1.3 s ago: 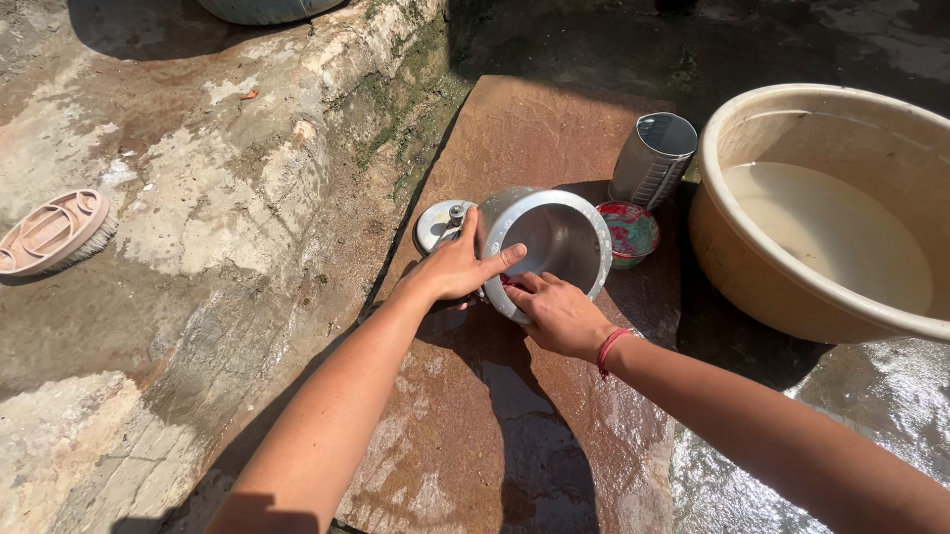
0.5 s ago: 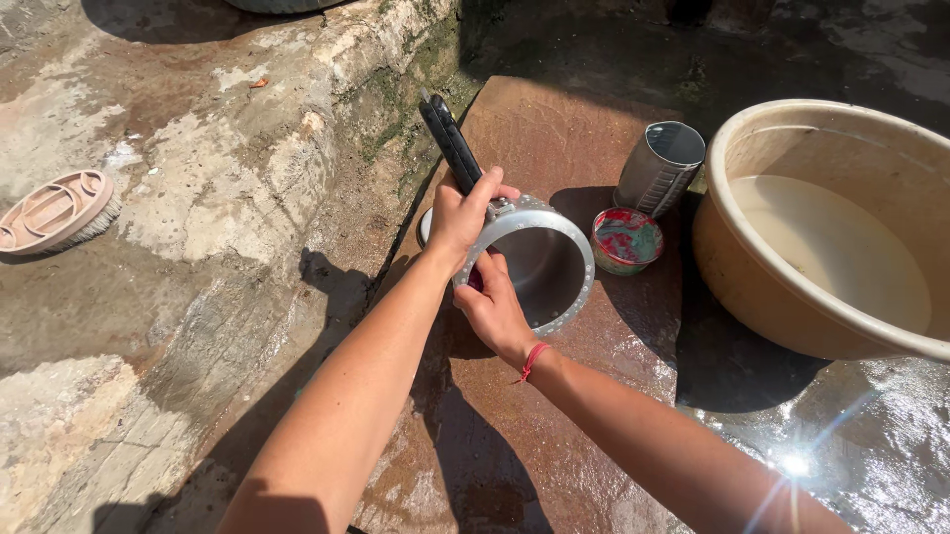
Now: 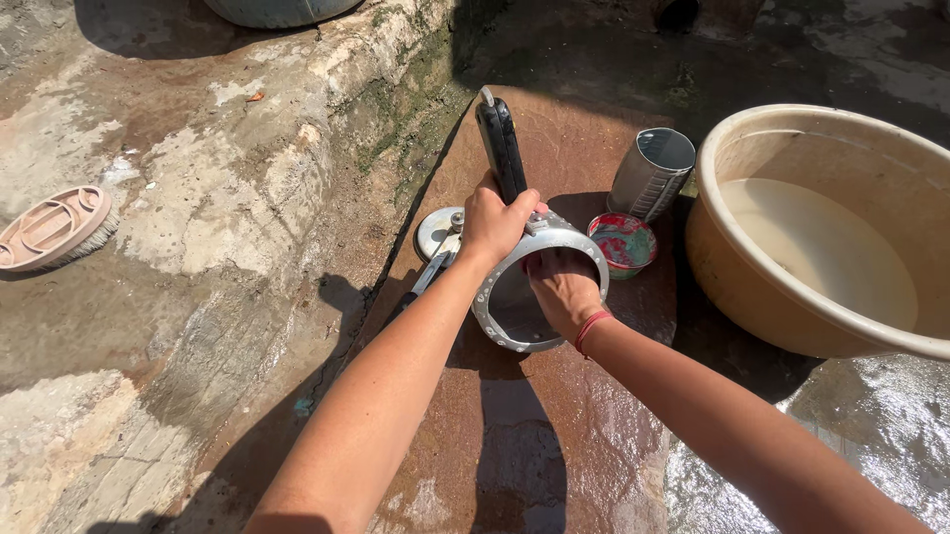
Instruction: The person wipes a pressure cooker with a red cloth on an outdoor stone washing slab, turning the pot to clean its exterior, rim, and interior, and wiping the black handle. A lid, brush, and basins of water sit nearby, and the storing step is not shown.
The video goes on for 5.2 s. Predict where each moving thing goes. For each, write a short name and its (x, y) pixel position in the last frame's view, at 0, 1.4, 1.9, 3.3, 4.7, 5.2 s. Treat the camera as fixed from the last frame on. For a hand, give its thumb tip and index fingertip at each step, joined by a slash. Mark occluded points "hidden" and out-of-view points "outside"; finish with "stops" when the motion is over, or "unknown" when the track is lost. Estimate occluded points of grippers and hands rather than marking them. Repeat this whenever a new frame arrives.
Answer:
metal pressure cooker with black handle: (537, 279) (547, 292) (550, 292) (554, 290) (487, 278) (516, 278)
red cloth: (530, 264) (544, 328) (510, 316) (521, 338) (455, 346) (469, 330)
left hand: (533, 191)/(526, 191) (556, 204)/(542, 195) (560, 206)/(547, 196) (564, 201)/(552, 193) (452, 238)/(464, 216) (481, 236)/(502, 210)
right hand: (548, 276)/(539, 257) (565, 311)/(564, 311) (523, 329)/(497, 320) (552, 359)/(521, 326) (471, 363)/(455, 337) (453, 349)/(476, 323)

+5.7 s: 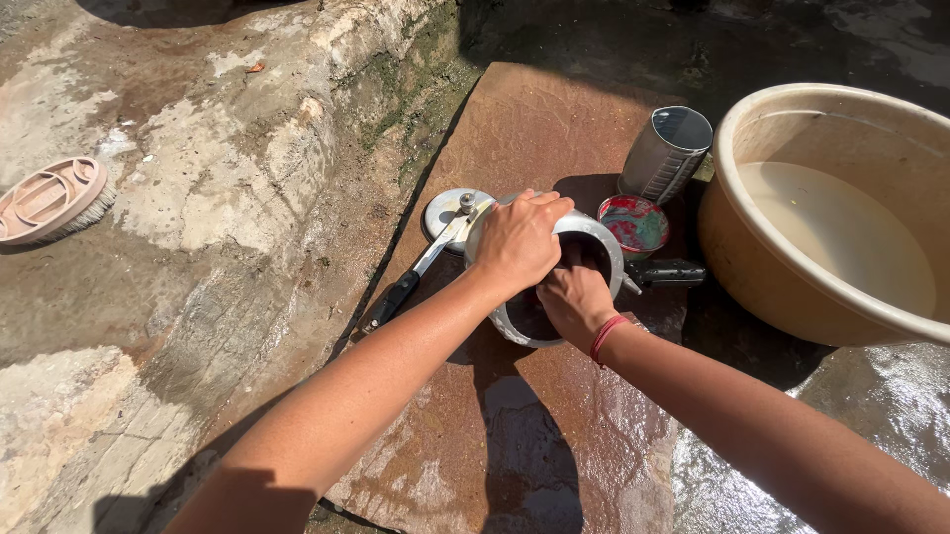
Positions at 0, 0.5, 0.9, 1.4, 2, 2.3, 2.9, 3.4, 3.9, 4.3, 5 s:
red cloth: (572, 260) (530, 269) (494, 276) (509, 271) (514, 263) (503, 295) (510, 268) (502, 268) (514, 256) (524, 297) (536, 324)
left hand: (543, 222)/(568, 198) (535, 219)/(565, 194) (514, 221)/(548, 192) (504, 216)/(537, 184) (501, 225)/(538, 188) (516, 227)/(559, 200) (522, 232)/(558, 196) (532, 219)/(550, 188) (565, 206)/(552, 184) (579, 211)/(564, 188) (595, 239)/(583, 207)
right hand: (554, 302)/(559, 301) (533, 272)/(520, 259) (496, 285)/(480, 265) (524, 283)/(528, 281) (528, 265)/(531, 241) (504, 294)/(509, 302) (538, 252)/(534, 226) (497, 242)/(498, 252) (526, 262)/(520, 254) (508, 281)/(503, 291) (525, 303)/(526, 302)

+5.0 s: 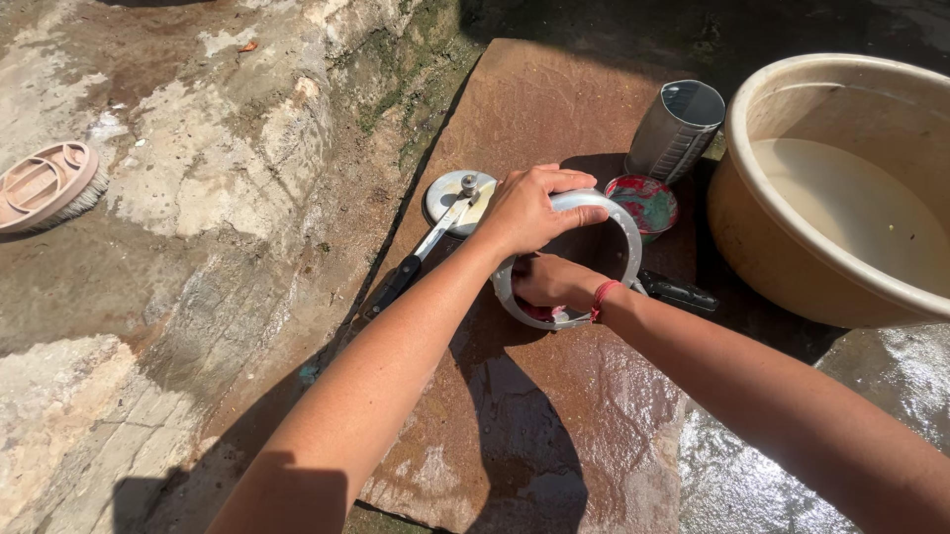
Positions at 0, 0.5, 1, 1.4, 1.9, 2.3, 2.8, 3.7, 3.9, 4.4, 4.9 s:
metal pressure cooker with black handle: (564, 255) (548, 242) (550, 234) (529, 224) (517, 211) (550, 229) (545, 175) (571, 204) (583, 162) (559, 206) (559, 249)
red cloth: (540, 309) (538, 295) (519, 260) (523, 299) (563, 249) (671, 158) (636, 135) (569, 196) (554, 237) (599, 135) (546, 288)
left hand: (602, 220)/(588, 187) (566, 202)/(561, 168) (530, 194)/(540, 158) (493, 187)/(495, 151) (496, 270)/(501, 244) (554, 208)/(523, 207) (505, 95)/(519, 134) (516, 148)/(542, 169) (504, 111)/(542, 127) (484, 202)/(503, 199) (489, 283)/(534, 292)
right hand: (528, 287)/(529, 287) (545, 330)/(562, 280) (492, 306)/(495, 257) (539, 304)/(519, 262) (580, 251)/(548, 221) (638, 172)/(651, 155) (612, 192)/(620, 129) (562, 261)/(552, 196) (565, 279)/(535, 236) (604, 132)/(599, 80) (540, 306)/(519, 251)

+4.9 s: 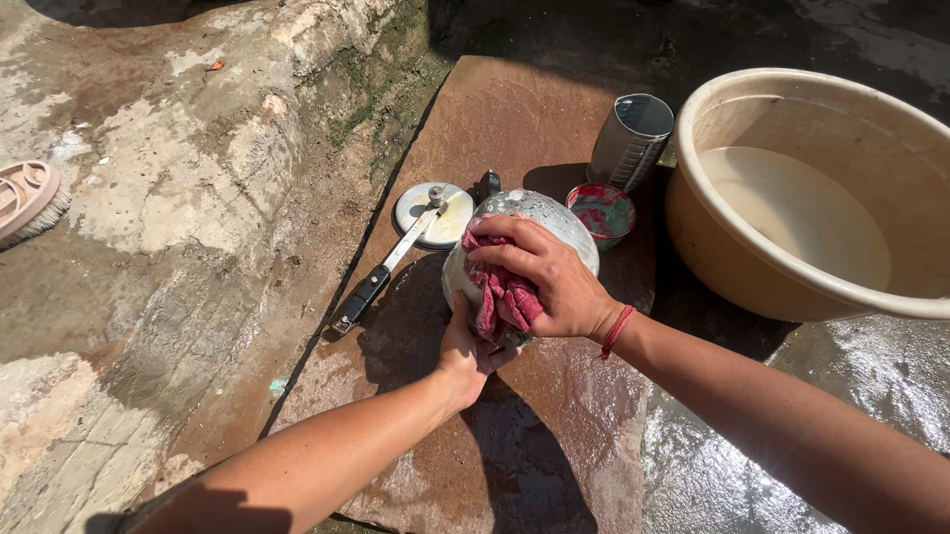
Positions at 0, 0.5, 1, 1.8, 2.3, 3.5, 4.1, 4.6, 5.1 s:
metal pressure cooker with black handle: (522, 255) (521, 269) (511, 281) (504, 281) (504, 280) (515, 274) (511, 284) (513, 279) (509, 285)
red cloth: (502, 291) (473, 324) (532, 214) (534, 292) (504, 287) (470, 307) (549, 224) (468, 294) (522, 223)
left hand: (456, 289)/(502, 298) (436, 287)/(464, 302) (447, 292)/(455, 303) (462, 316)/(459, 305) stops
right hand: (497, 308)/(474, 256) (486, 337)/(444, 295) (537, 216)/(539, 187) (537, 302)/(513, 267) (494, 331)/(466, 279) (463, 341)/(443, 292) (537, 208)/(546, 211) (457, 332)/(441, 271) (512, 208)/(515, 193)

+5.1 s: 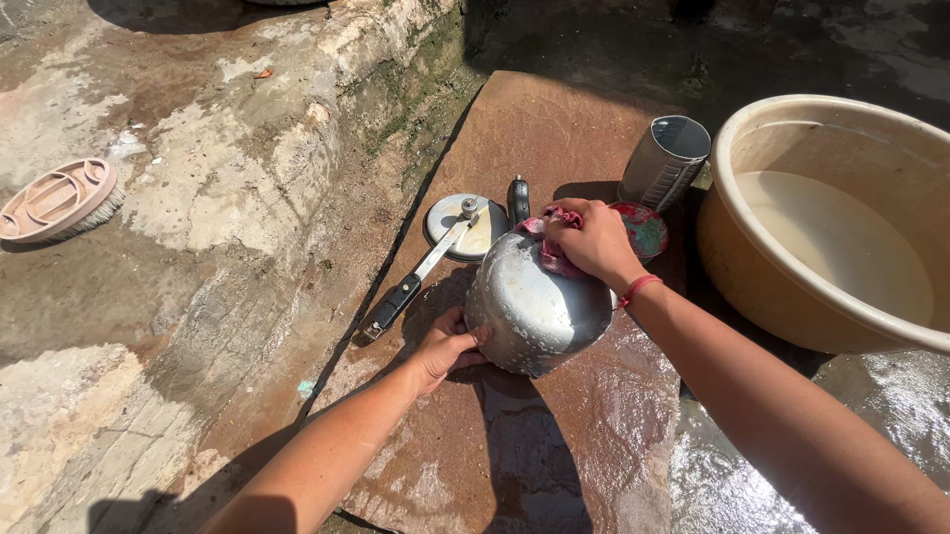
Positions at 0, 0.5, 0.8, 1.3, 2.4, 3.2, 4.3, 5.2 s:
metal pressure cooker with black handle: (537, 300) (541, 295) (537, 302) (535, 296) (537, 296) (538, 299) (511, 298) (543, 289)
red cloth: (557, 239) (524, 311) (510, 252) (561, 300) (546, 291) (605, 278) (518, 296) (605, 248)
left hand: (489, 328)/(483, 317) (489, 331)/(483, 319) (490, 328)/(485, 317) (490, 331)/(484, 321) (488, 333)/(485, 321) (488, 332)/(482, 309) (521, 221)/(529, 239) (541, 218)/(532, 241)
right hand: (548, 223)/(550, 208) (509, 338)/(509, 275) (500, 251)/(498, 224) (551, 324)/(569, 267) (528, 330)/(541, 266) (602, 249)/(604, 263) (506, 375)/(511, 293) (591, 238)/(602, 211)

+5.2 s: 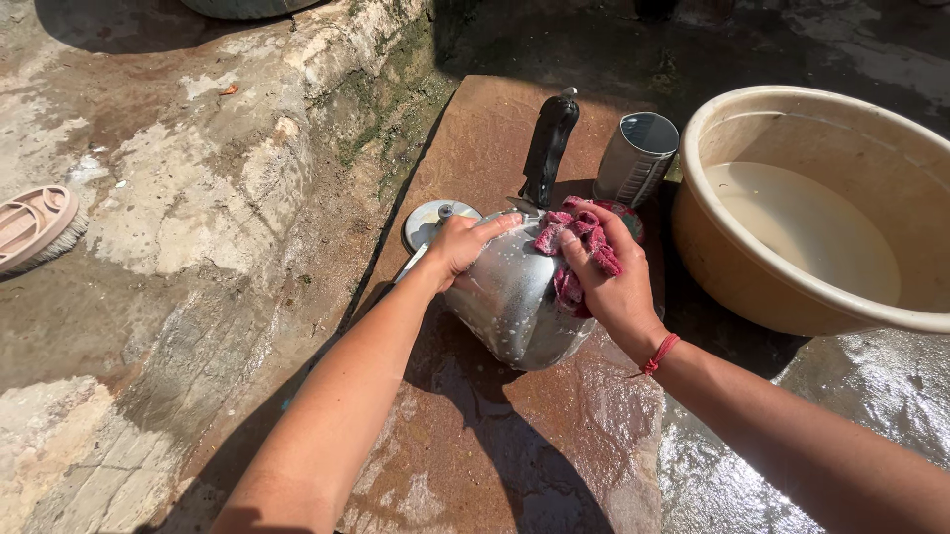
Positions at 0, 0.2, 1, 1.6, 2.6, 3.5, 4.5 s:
metal pressure cooker with black handle: (522, 291) (523, 298) (529, 309) (562, 298) (515, 301) (544, 292) (523, 290)
red cloth: (579, 246) (600, 205) (598, 118) (569, 124) (560, 185) (519, 110) (513, 160)
left hand: (516, 220)/(509, 243) (506, 233)/(489, 255) (516, 258)/(478, 279) (556, 264)/(530, 283) (535, 293)/(540, 208) (572, 254)/(549, 213) (517, 268)/(507, 201)
right hand: (564, 238)/(573, 210) (586, 179)/(593, 173) (553, 123)/(572, 107) (516, 142)/(564, 107) (535, 226)/(526, 167) (499, 108)/(528, 95) (513, 115)/(490, 127)

